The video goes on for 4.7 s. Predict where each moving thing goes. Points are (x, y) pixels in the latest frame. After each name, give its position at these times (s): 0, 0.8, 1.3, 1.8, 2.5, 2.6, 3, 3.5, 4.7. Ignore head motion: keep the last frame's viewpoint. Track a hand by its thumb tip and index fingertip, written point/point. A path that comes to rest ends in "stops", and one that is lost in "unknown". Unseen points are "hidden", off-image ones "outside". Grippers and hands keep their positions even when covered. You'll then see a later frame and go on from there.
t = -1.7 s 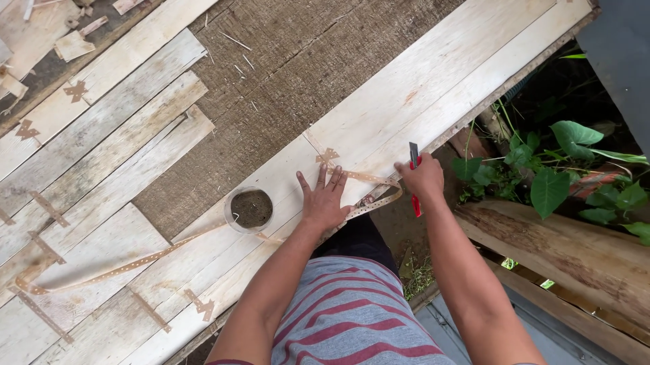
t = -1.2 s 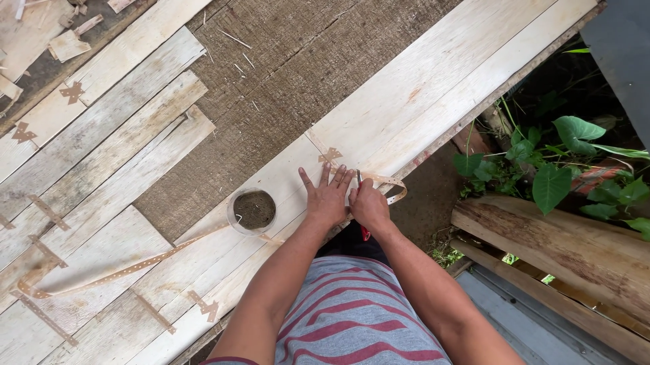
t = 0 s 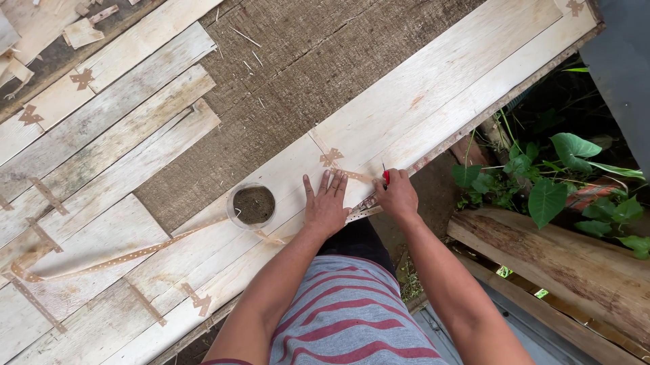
red utility knife: (389, 186) (396, 189) (404, 197) (364, 209) (331, 224) (323, 219) (286, 203) (288, 211) (321, 215)
long perforated brown tape strip: (205, 226) (209, 225) (210, 224) (205, 224) (196, 229) stops
left hand: (350, 209)/(345, 177) (358, 208)/(352, 174) (352, 213)/(347, 183) (346, 195)/(348, 192) (284, 213)/(289, 214) (274, 219)/(279, 219) (253, 230)/(256, 225) (254, 222)/(246, 222) (287, 215)/(282, 214)
right hand: (377, 185)/(386, 179) (378, 186)/(383, 182) (389, 186)/(392, 183) (348, 199)/(355, 190) (311, 219)/(317, 212) (304, 215)/(309, 206) (273, 209)/(271, 196) (293, 220)/(263, 206) (299, 216)/(303, 213)

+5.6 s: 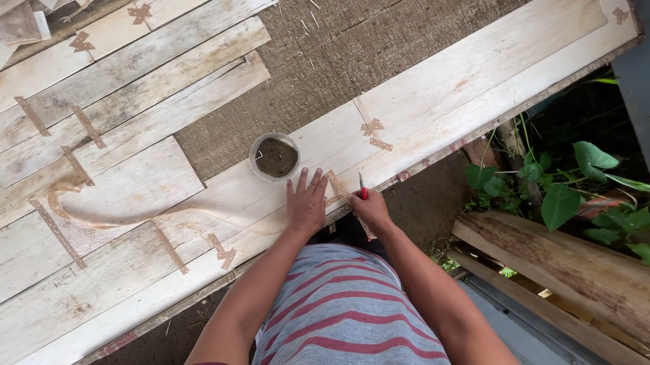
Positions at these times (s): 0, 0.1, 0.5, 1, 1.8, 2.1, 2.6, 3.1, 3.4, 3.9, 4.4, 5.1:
red utility knife: (366, 203) (365, 204) (364, 203) (365, 202) (372, 201) (388, 191) (377, 182) (369, 173) (349, 174) (356, 169) (348, 171) (350, 168)
long perforated brown tape strip: (211, 213) (213, 211) (215, 214) (218, 215) (224, 216) (227, 218) (227, 218) (225, 215) (224, 215) (224, 223) stops
left hand: (324, 198)/(327, 176) (331, 202)/(335, 178) (342, 203)/(338, 180) (338, 206)/(336, 178) (344, 195)/(341, 189) (345, 195)/(341, 192) (341, 196)/(339, 198) (344, 202)/(340, 201) (341, 202)/(338, 204) (338, 202)/(335, 204) (329, 203)/(329, 203) (329, 206)/(331, 204)
right hand: (348, 199)/(348, 201) (347, 198)/(348, 200) (348, 199)/(348, 202) (349, 200)/(349, 202) (353, 194)/(355, 197) (355, 188)/(359, 187) (353, 184)/(353, 186) (354, 181)/(363, 179) (335, 179)/(349, 179) (340, 174)/(353, 175) (333, 182)/(347, 175) (330, 182)/(348, 175)

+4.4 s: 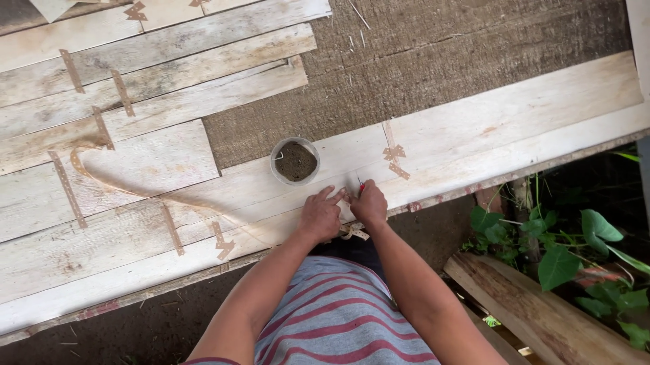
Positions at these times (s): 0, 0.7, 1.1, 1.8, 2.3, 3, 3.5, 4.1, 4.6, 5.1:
red utility knife: (364, 191) (366, 188) (369, 217) (356, 223) (381, 215) (520, 207) (596, 184) (634, 134) outside outside
clear plastic cup with brown sponge: (295, 161) (295, 161) (295, 161) (295, 161) (299, 159) (466, 148) (523, 118) (550, 72) stops
long perforated brown tape strip: (232, 218) (231, 215) (231, 220) (229, 227) (240, 227) (392, 221) (462, 197) (504, 159) (598, 132) (558, 126)
left hand: (338, 217)/(337, 217) (337, 220)/(338, 218) (338, 205)/(338, 203) (304, 186)/(303, 189) (294, 179)/(286, 182) (455, 165)/(447, 166) (512, 138)/(505, 140) (621, 95)/(613, 81) (622, 85)/(617, 46) (620, 89)/(614, 49)
right hand: (347, 199)/(361, 194) (344, 198)/(363, 195) (360, 192)/(351, 199) (342, 205)/(343, 208) (371, 198)/(374, 198) (515, 188)/(518, 185) (593, 164)/(595, 162) (629, 116)/(629, 116) outside outside

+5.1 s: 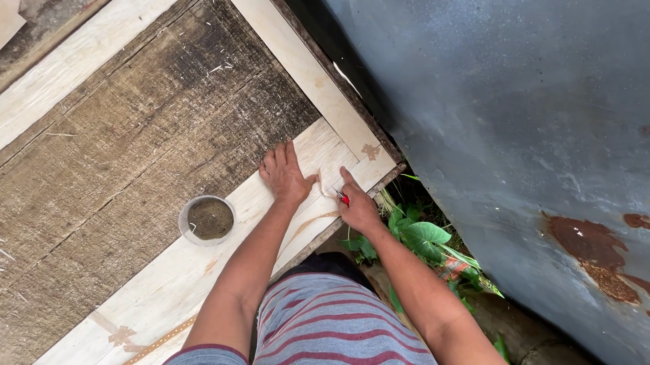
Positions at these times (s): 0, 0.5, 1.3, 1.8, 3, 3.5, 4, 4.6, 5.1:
red utility knife: (345, 201) (346, 202) (313, 230) (277, 233) (289, 230) (331, 248) (328, 252) (327, 256) (328, 257)
long perforated brown tape strip: (189, 323) (190, 324) (198, 325) (168, 343) (158, 348) (183, 339) (182, 341) (182, 344) (179, 349)
left hand: (316, 178)/(289, 142) (318, 179)/(290, 143) (261, 223)/(258, 221) (213, 229)/(205, 225) (248, 247)/(225, 214) (280, 240)/(279, 226) (281, 273)/(274, 275) (290, 263)/(275, 237) (306, 277)/(287, 236)
right hand: (338, 204)/(338, 200) (341, 205)/(339, 201) (290, 234)/(288, 224) (252, 235)/(256, 235) (269, 229)/(273, 227) (317, 232)/(319, 234) (310, 239)/(314, 238) (310, 252)/(312, 253) (310, 253)/(314, 256)

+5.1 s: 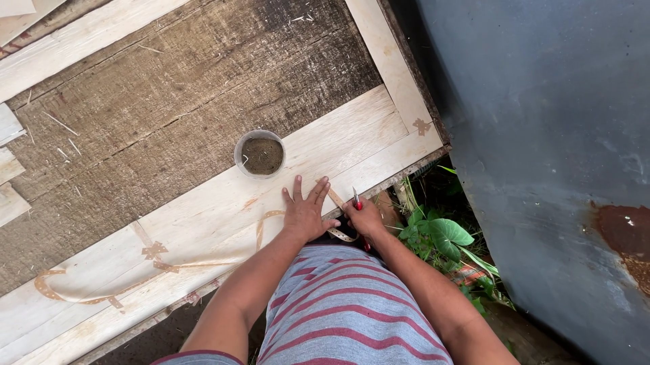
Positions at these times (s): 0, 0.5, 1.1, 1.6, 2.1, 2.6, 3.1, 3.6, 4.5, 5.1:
red utility knife: (361, 214) (360, 213) (362, 210) (366, 208) (374, 202) (380, 200) (344, 186) (357, 182) (324, 166) (327, 167)
long perforated brown tape strip: (208, 264) (206, 262) (209, 262) (220, 261) (225, 258) (227, 258) (226, 258) (226, 259) (216, 261) (217, 259)
left hand: (340, 224)/(327, 184) (335, 219)/(326, 185) (336, 223)/(329, 186) (341, 213)/(331, 187) (334, 201)/(329, 188) (333, 194)/(331, 196) (332, 197)/(331, 194) (333, 197)/(332, 195) (325, 219)/(328, 212) (328, 218)/(329, 213)
right hand: (345, 206)/(347, 210) (345, 205)/(347, 208) (347, 204)/(349, 208) (343, 206)/(342, 205) (351, 197)/(348, 198) (363, 190)/(362, 195) (345, 196)/(348, 187) (362, 191)/(365, 183) (313, 186)/(327, 168) (326, 189)/(330, 169)

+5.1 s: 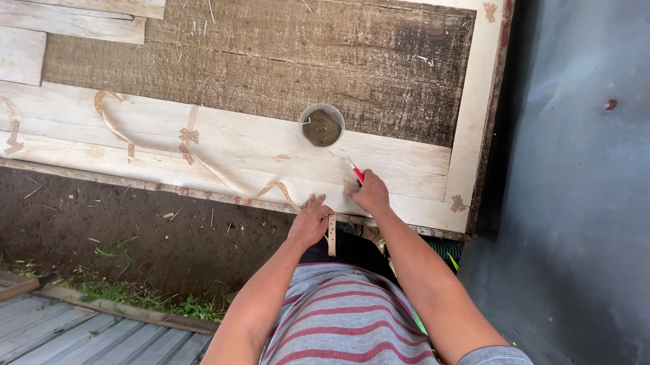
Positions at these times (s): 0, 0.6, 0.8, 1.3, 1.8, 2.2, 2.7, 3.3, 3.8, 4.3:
red utility knife: (361, 178) (361, 174) (366, 180) (341, 198) (345, 155) (282, 154) (245, 143) (209, 133) (156, 137) (116, 130)
clear plastic cup with brown sponge: (321, 126) (321, 126) (321, 126) (321, 126) (319, 127) (251, 131) (209, 126) (170, 119) (121, 116) (78, 109)
long perforated brown tape strip: (225, 179) (224, 179) (223, 179) (222, 190) (185, 175) (174, 184) (178, 177) (182, 173) (117, 159) (30, 133)
left hand: (329, 219)/(333, 215) (328, 215)/(333, 212) (334, 204)/(336, 202) (292, 172)/(294, 167) (207, 160)/(218, 160) (151, 152)/(168, 154) (139, 158)/(154, 161) (119, 135)/(123, 144) (65, 125)/(72, 128) outside
right hand: (347, 194)/(361, 182) (349, 179)/(362, 177) (350, 181)/(360, 182) (326, 191)/(327, 190) (336, 140)/(342, 143) (271, 148)/(277, 147) (230, 139)/(238, 136) (195, 131)/(201, 128) (146, 132)/(154, 131) (105, 126)/(113, 124)

